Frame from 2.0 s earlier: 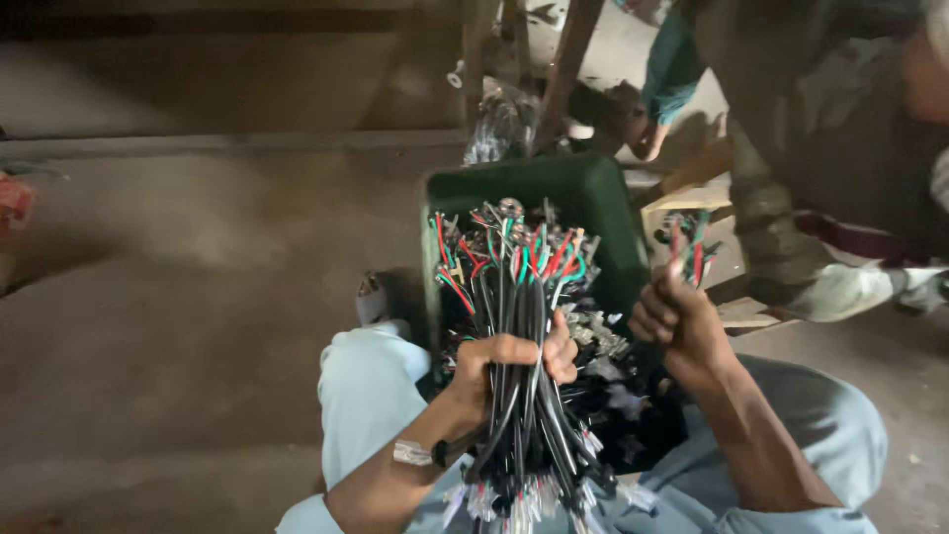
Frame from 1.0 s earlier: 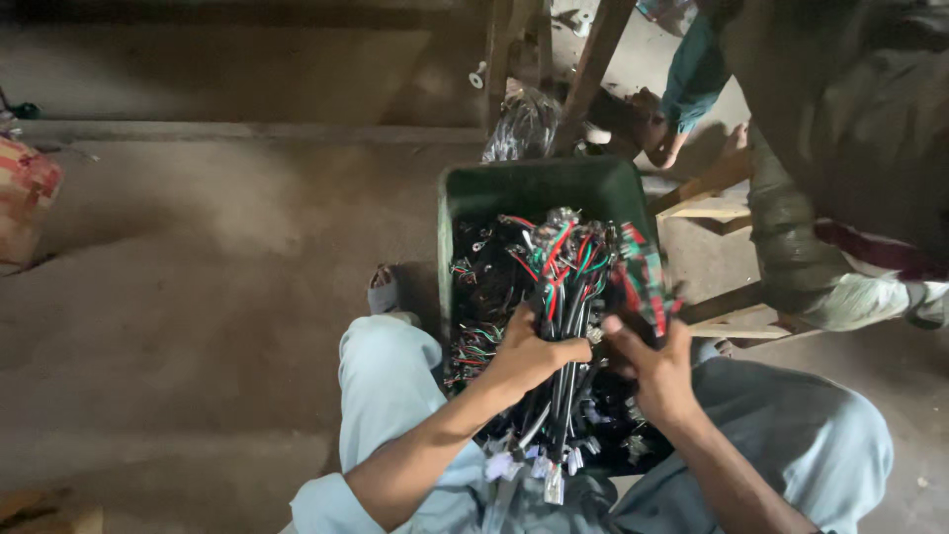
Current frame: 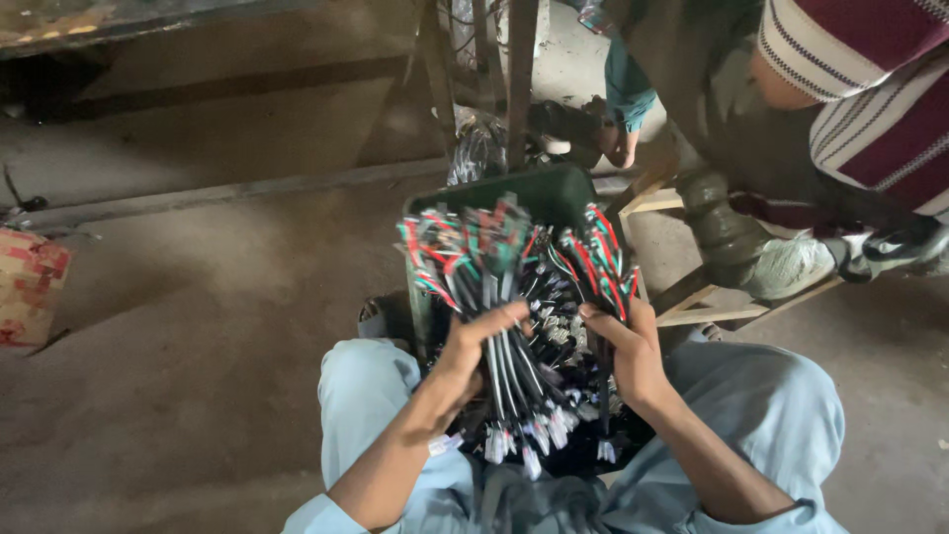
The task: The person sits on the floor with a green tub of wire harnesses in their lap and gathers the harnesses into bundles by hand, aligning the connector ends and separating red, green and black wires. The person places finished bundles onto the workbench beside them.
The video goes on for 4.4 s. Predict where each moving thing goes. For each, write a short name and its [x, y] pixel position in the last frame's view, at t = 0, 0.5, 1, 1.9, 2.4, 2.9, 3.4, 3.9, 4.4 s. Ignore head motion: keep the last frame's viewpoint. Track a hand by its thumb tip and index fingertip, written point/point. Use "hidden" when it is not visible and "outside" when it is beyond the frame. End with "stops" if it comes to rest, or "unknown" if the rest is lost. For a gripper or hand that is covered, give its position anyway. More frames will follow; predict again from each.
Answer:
left hand: [512, 310]/[522, 304] [471, 296]/[483, 283] [496, 296]/[511, 289] [549, 319]/[558, 311] [556, 323]/[562, 306] [545, 313]/[545, 307] [531, 303]/[537, 303] [547, 322]/[530, 296] [562, 326]/[547, 305]
right hand: [590, 312]/[589, 316] [607, 313]/[584, 307] [606, 308]/[603, 317] [627, 286]/[612, 292] [590, 313]/[591, 314] [619, 300]/[621, 305] [601, 325]/[618, 314] [589, 332]/[591, 327] [596, 321]/[606, 316]

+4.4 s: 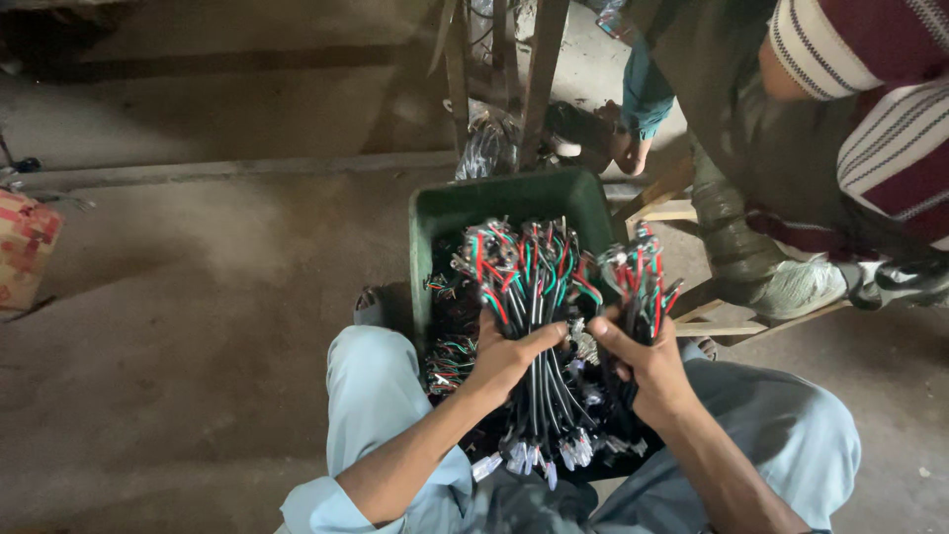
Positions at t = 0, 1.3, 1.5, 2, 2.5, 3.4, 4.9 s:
left hand: [560, 330]/[546, 307] [512, 308]/[512, 300] [526, 310]/[520, 298] [536, 330]/[515, 300] [537, 327]/[521, 301] [512, 318]/[510, 299] [553, 342]/[548, 308]
right hand: [595, 327]/[605, 323] [585, 317]/[589, 319] [564, 311]/[573, 313] [553, 319]/[552, 315] [569, 300]/[566, 306] [535, 333]/[547, 330] [567, 324]/[569, 325]

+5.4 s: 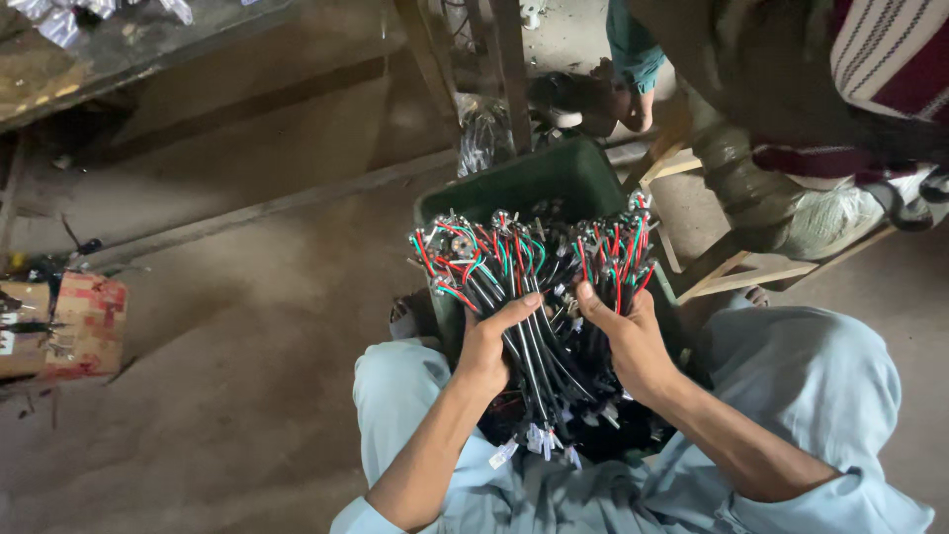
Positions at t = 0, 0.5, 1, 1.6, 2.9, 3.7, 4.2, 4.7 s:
left hand: [533, 302]/[524, 283] [539, 314]/[526, 288] [516, 293]/[505, 282] [534, 305]/[512, 282] [539, 301]/[511, 275] [546, 300]/[523, 277] [534, 290]/[519, 281] [528, 300]/[529, 301]
right hand: [583, 288]/[580, 297] [569, 303]/[581, 301] [574, 303]/[578, 299] [545, 332]/[556, 321] [558, 329]/[566, 310] [562, 322]/[565, 300] [556, 337]/[565, 312] [552, 333]/[552, 311]

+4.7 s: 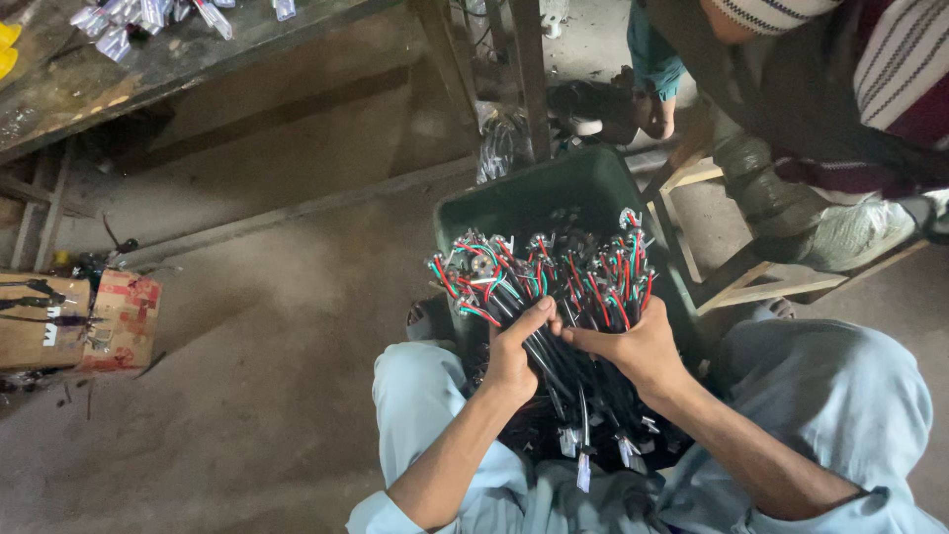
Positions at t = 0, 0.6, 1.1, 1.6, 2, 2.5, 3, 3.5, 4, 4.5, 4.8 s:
left hand: [545, 303]/[546, 305] [528, 298]/[530, 299] [540, 296]/[525, 281] [547, 304]/[536, 291] [545, 299]/[534, 287] [566, 314]/[551, 296] [550, 297]/[530, 283] [556, 303]/[538, 286] [577, 312]/[570, 290] [541, 297]/[539, 287] [538, 299]/[535, 293]
right hand: [569, 336]/[569, 315] [572, 329]/[579, 316] [557, 341]/[569, 325] [572, 330]/[571, 304] [582, 317]/[591, 294] [575, 335]/[578, 301] [586, 326]/[590, 311] [598, 301]/[602, 286] [594, 308]/[599, 284] [581, 308]/[583, 290] [572, 312]/[575, 295]

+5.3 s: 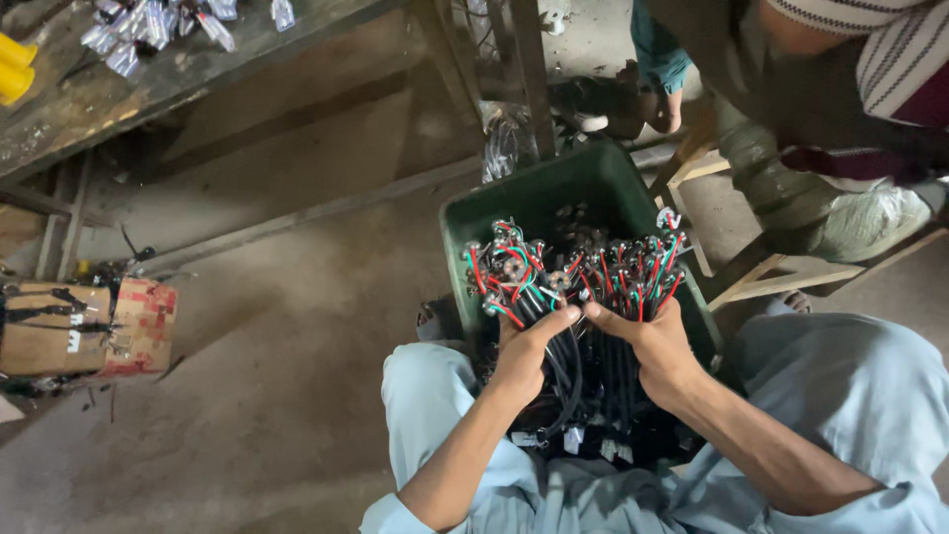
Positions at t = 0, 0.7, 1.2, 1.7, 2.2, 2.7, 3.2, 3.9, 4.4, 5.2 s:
left hand: [569, 314]/[545, 283] [535, 285]/[522, 278] [523, 278]/[523, 273] [529, 276]/[541, 273] [570, 290]/[556, 271] [578, 295]/[567, 278] [579, 299]/[567, 279] [571, 305]/[567, 291] [511, 285]/[530, 287] [506, 280]/[511, 275]
right hand: [589, 311]/[595, 285] [577, 328]/[585, 289] [589, 312]/[586, 291] [606, 300]/[606, 281] [594, 314]/[606, 283] [596, 304]/[603, 284] [600, 302]/[608, 284] [587, 315]/[590, 290] [570, 325]/[577, 302] [611, 326]/[607, 266]

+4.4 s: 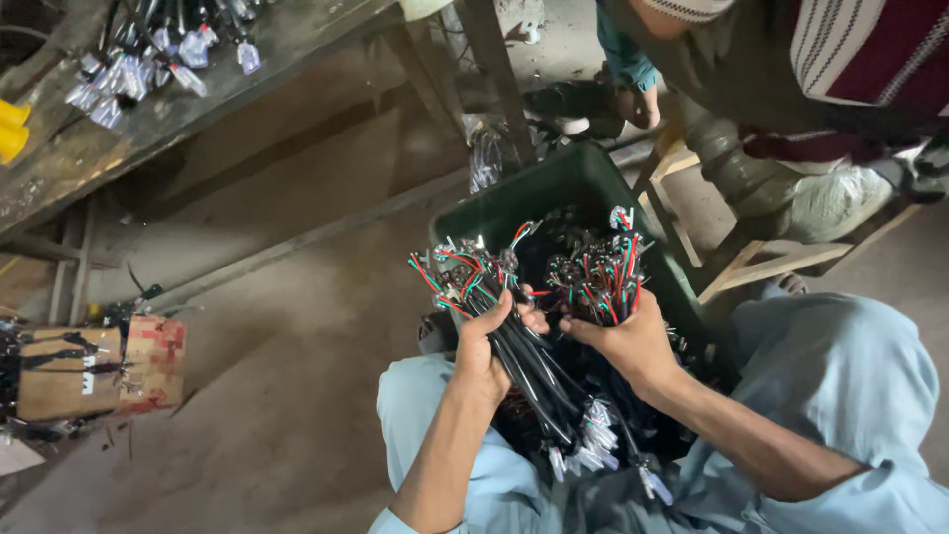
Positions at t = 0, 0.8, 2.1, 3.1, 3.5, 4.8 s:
left hand: [504, 294]/[523, 294] [499, 289]/[505, 283] [520, 307]/[513, 292] [542, 313]/[536, 297] [547, 319]/[540, 300] [558, 302]/[547, 294]
right hand: [564, 328]/[570, 305] [605, 327]/[596, 267] [580, 334]/[570, 295] [602, 282]/[618, 251] [604, 279]/[619, 247] [602, 287]/[607, 261]

